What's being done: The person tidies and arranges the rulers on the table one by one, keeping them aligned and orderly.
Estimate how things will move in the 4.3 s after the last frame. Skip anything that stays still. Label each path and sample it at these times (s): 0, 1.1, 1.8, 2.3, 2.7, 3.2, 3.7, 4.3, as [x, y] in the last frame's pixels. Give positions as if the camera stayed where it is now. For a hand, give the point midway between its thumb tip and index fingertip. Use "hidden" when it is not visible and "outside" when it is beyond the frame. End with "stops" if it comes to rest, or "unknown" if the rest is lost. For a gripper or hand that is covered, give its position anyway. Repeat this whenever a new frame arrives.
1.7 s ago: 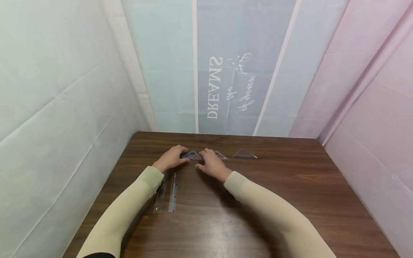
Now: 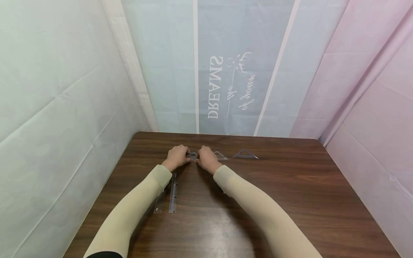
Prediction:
blue transparent triangle ruler: [193, 155] [193, 154] [195, 160] [196, 167] [197, 172] [197, 180] [197, 187] [198, 194]
left hand: [193, 158] [192, 156] [194, 162] [195, 168] [195, 174] [195, 181] [196, 189] [196, 196]
right hand: [199, 161] [199, 158] [202, 163] [203, 170] [204, 176] [204, 183] [205, 191] [205, 199]

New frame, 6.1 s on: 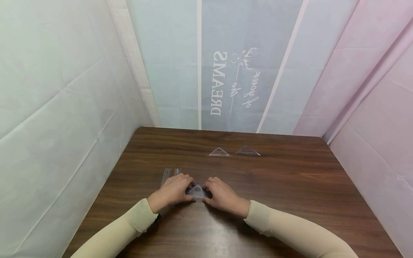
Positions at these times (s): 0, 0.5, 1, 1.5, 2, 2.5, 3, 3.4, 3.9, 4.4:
left hand: [196, 195] [199, 189] [206, 174] [210, 164] [214, 157] [217, 154] [219, 155] stops
right hand: [205, 197] [207, 195] [213, 187] [217, 177] [221, 164] [224, 157] stops

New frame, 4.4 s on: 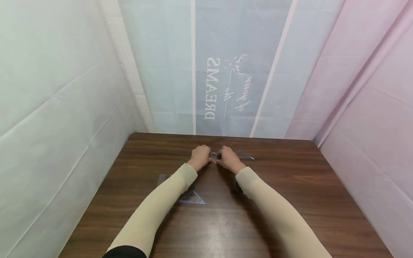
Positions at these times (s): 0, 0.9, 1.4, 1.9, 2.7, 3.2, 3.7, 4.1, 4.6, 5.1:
clear pinkish triangle ruler: [214, 156] [214, 156] [214, 156] [214, 157] [215, 159] [215, 161] [216, 165] [216, 167] [216, 170] [218, 176]
left hand: [214, 160] [214, 160] [215, 160] [215, 160] [215, 161] [215, 163] [216, 166] [216, 169] [218, 172] [219, 179]
right hand: [219, 162] [218, 160] [219, 160] [219, 161] [221, 161] [221, 164] [222, 168] [223, 171] [223, 174] [226, 180]

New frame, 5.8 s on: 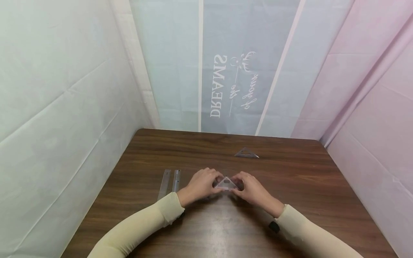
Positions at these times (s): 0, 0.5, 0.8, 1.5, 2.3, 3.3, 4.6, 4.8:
clear pinkish triangle ruler: [226, 184] [228, 190] [228, 192] [228, 194] [228, 195] stops
left hand: [227, 186] [228, 192] [229, 194] [228, 195] [228, 196] [225, 194] [235, 164] [237, 161]
right hand: [234, 189] [236, 194] [236, 195] [237, 197] [236, 198] [235, 194] [250, 170] [252, 168]

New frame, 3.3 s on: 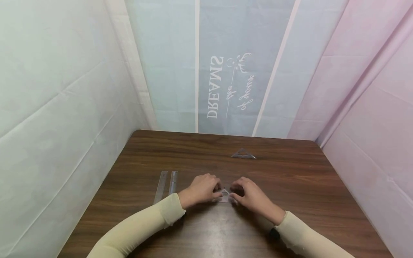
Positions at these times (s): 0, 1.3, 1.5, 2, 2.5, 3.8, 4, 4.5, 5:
left hand: [225, 194] [233, 163] [235, 161] [238, 158] [242, 157] stops
right hand: [234, 193] [248, 169] [250, 167] [251, 159] stops

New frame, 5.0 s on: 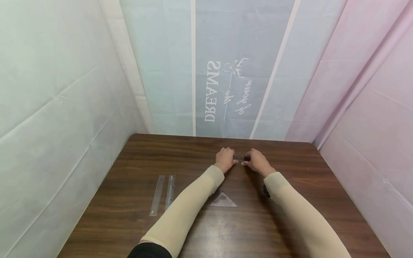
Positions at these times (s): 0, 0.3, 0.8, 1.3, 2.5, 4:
gray transparent triangle ruler: [240, 157] [240, 157] [239, 158] [239, 158] [241, 167] [250, 194]
left hand: [240, 159] [239, 159] [239, 160] [239, 160] [242, 170] [249, 197]
right hand: [247, 162] [247, 162] [247, 162] [247, 162] [250, 172] [260, 199]

